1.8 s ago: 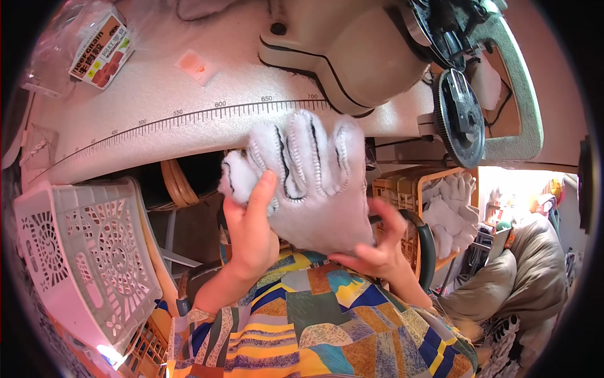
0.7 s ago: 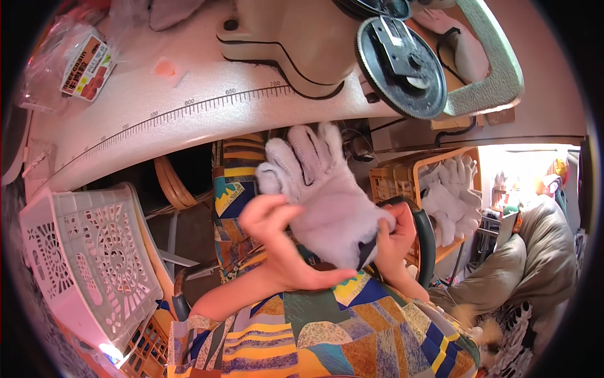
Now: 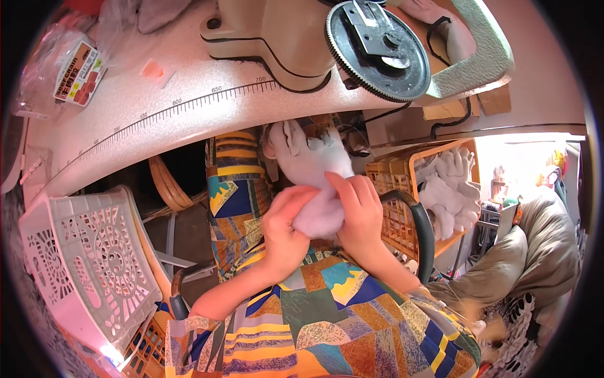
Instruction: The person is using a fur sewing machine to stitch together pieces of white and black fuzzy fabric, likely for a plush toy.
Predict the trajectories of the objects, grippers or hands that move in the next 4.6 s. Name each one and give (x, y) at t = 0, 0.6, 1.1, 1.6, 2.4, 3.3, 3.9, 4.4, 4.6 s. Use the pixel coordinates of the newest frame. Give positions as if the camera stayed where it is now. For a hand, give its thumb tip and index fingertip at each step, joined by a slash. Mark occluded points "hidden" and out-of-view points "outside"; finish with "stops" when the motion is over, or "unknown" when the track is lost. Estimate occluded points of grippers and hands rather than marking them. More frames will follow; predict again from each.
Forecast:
white fuzzy glove with black interior: (314, 180) (312, 176) (325, 192) (320, 209) (331, 188) (310, 188) (329, 203) (317, 199) (315, 197)
left hand: (306, 217)/(317, 195) (304, 180)/(281, 165) (311, 221)/(318, 203) (281, 193)/(307, 176) (321, 214)/(313, 205) (302, 196)/(298, 178) (327, 229)/(332, 208) (294, 187)/(302, 163) (298, 188)/(296, 167)
right hand: (336, 203)/(331, 176) (340, 188)/(352, 165) (335, 178)/(335, 145) (364, 189)/(335, 161) (316, 167)/(325, 152) (321, 197)/(315, 144) (326, 188)/(327, 172) (327, 228)/(302, 149) (322, 214)/(311, 150)

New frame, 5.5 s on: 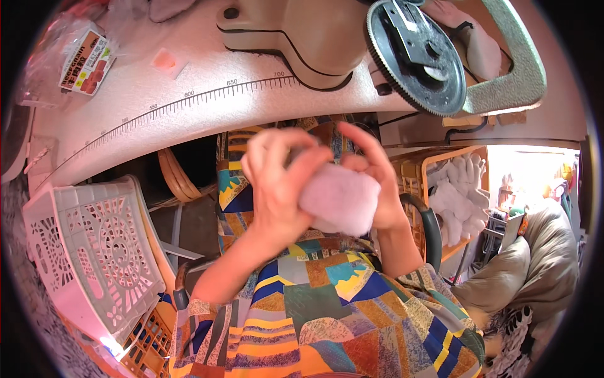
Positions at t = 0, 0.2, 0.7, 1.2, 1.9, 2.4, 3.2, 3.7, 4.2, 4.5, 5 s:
white fuzzy glove with black interior: (340, 198) (337, 199) (335, 206) (335, 218) (332, 208) (337, 214) (342, 188) (337, 185) (337, 190) (344, 184) (317, 149)
left hand: (320, 189)/(324, 159) (320, 174)/(322, 147) (313, 192)/(315, 175) (332, 196)/(333, 179) (329, 179)/(329, 165) (341, 189)/(338, 172) (344, 221)/(340, 218) (347, 217)/(343, 207) (320, 173)/(319, 151) (324, 182)/(319, 153) (349, 200)/(352, 183)
right hand: (337, 196)/(343, 128) (358, 212)/(327, 138) (362, 242)/(324, 139) (362, 265)/(309, 157) (329, 235)/(321, 151) (347, 256)/(317, 150) (349, 158)/(363, 146) (340, 173)/(360, 150) (352, 193)/(325, 127) (336, 175)/(344, 128) (329, 185)/(335, 157)

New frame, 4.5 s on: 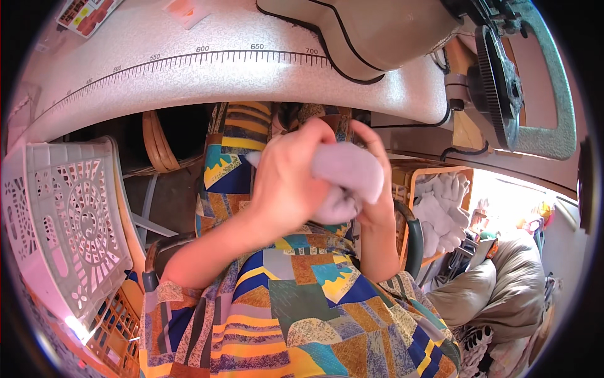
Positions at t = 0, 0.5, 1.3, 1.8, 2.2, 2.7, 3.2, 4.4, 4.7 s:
white fuzzy glove with black interior: (344, 181) (328, 141) (342, 186) (331, 185) (335, 160) (318, 156) (316, 181) (324, 146) (300, 144)
small white care label: hidden hidden hidden hidden hidden hidden (188, 8) (356, 215) (387, 197)
left hand: (326, 176)/(328, 145) (352, 200)/(363, 184) (313, 161)/(329, 140) (301, 178)/(312, 151) (316, 186)/(320, 160) (285, 106)/(286, 92) (193, 26)/(193, 17) (341, 205)/(352, 174) (330, 178)/(340, 152)
right hand: (342, 172)/(355, 124) (334, 181)/(349, 153) (348, 226)/(341, 150) (332, 196)/(350, 115) (344, 172)/(367, 165) (313, 171)/(315, 156) (344, 193)/(348, 171) (367, 210)/(352, 201) (395, 199)/(398, 199)

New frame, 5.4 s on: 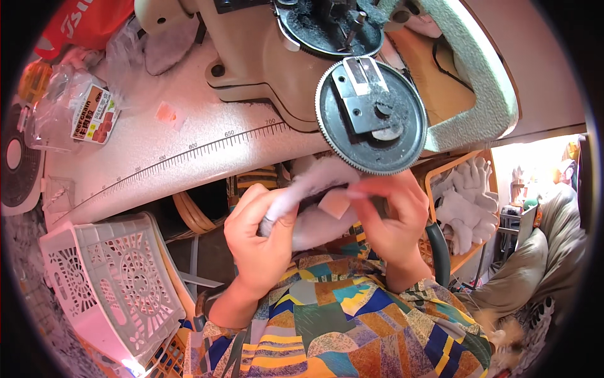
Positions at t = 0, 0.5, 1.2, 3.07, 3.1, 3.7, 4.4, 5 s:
white fuzzy glove with black interior: (311, 206) (316, 222) (320, 224) (331, 240) (331, 240) (330, 252) (332, 249) (286, 157)
small white care label: (335, 202) (327, 216) (320, 216) (322, 244) (322, 244) (325, 255) (322, 250) (264, 154)
left hand: (299, 207)/(291, 198) (310, 203)/(304, 206) (300, 206)/(304, 192) (306, 200)/(311, 202) (307, 201)/(312, 202) (314, 217)/(317, 216) (324, 217)/(316, 214) (257, 94)/(242, 106)
right hand: (350, 200)/(354, 190) (330, 210)/(336, 204) (326, 213)/(338, 205) (337, 228)/(345, 215) (337, 229)/(345, 216) (340, 241)/(351, 230) (337, 226)/(351, 220) (351, 108)/(351, 95)

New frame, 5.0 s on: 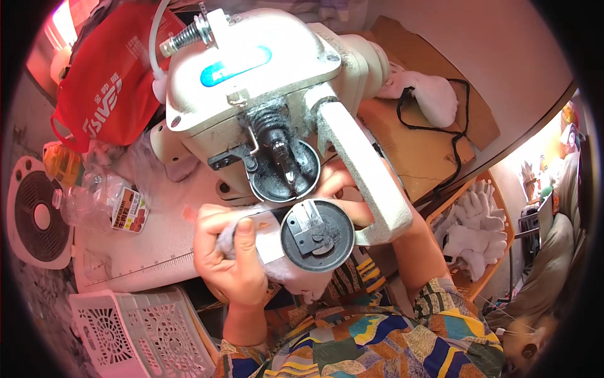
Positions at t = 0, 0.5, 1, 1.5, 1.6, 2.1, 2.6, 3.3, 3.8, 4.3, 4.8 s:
white fuzzy glove with black interior: (278, 253) (281, 236) (301, 224) (340, 228) (353, 244) (501, 239) (470, 241) stops
white fuzzy glove with black interior: (425, 94) (425, 94) (425, 94) (425, 94) (425, 94) (425, 94) (425, 94) (419, 103) (393, 81) (391, 10) outside
small white care label: (269, 246) (277, 254) hidden hidden hidden hidden (470, 229) hidden hidden hidden hidden
long black fabric strip: (451, 132) (451, 132) (451, 132) (451, 132) (451, 132) (451, 132) (451, 132) (451, 132) (451, 132) (452, 116) (462, 119)
left hand: (252, 217)/(244, 224) (270, 220)/(255, 221) (272, 225)/(261, 224) (272, 220)/(269, 223) (289, 222)/(283, 226) (299, 271)/(297, 260) (297, 266)/(294, 256) (303, 276)/(301, 267) (316, 277)/(315, 269) (316, 279)/(315, 272) (323, 282)/(320, 276)
right hand: (319, 210)/(319, 198) (324, 204)/(321, 181) (345, 177)/(347, 177) (322, 218)/(312, 196) (330, 244)/(321, 218) (539, 240)/(538, 235) (492, 187)/(495, 174) (411, 106)/(409, 76) (418, 51)/(415, 42) (400, 12)/(396, 17) outside

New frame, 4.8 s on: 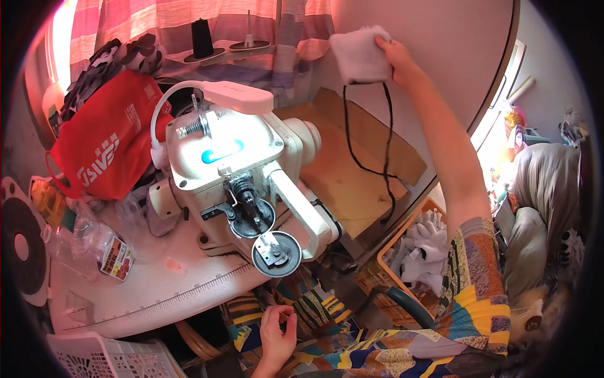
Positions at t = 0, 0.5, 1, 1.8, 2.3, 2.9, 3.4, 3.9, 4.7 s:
white fuzzy glove with black interior: (361, 57) (361, 26) (351, 39) (332, 320) (283, 313) (278, 319) (275, 320) (269, 322) (274, 314)
long black fabric strip: (377, 165) (378, 155) (318, 205) stops
left hand: (293, 317)/(290, 312) (299, 319)/(295, 314) (303, 321)/(299, 315) (301, 318)/(296, 300) (292, 323)/(260, 302) (269, 323)/(244, 308) (269, 323)/(246, 307) (272, 325)/(245, 308) (240, 307)/(224, 289)
right hand: (373, 37)/(367, 41) (387, 28)/(367, 30) (380, 37)/(364, 38) (360, 332)/(342, 318) (280, 313)/(280, 299) (280, 313)/(280, 299) (274, 314)/(274, 302) (268, 324)/(268, 287) (325, 337)/(314, 330)

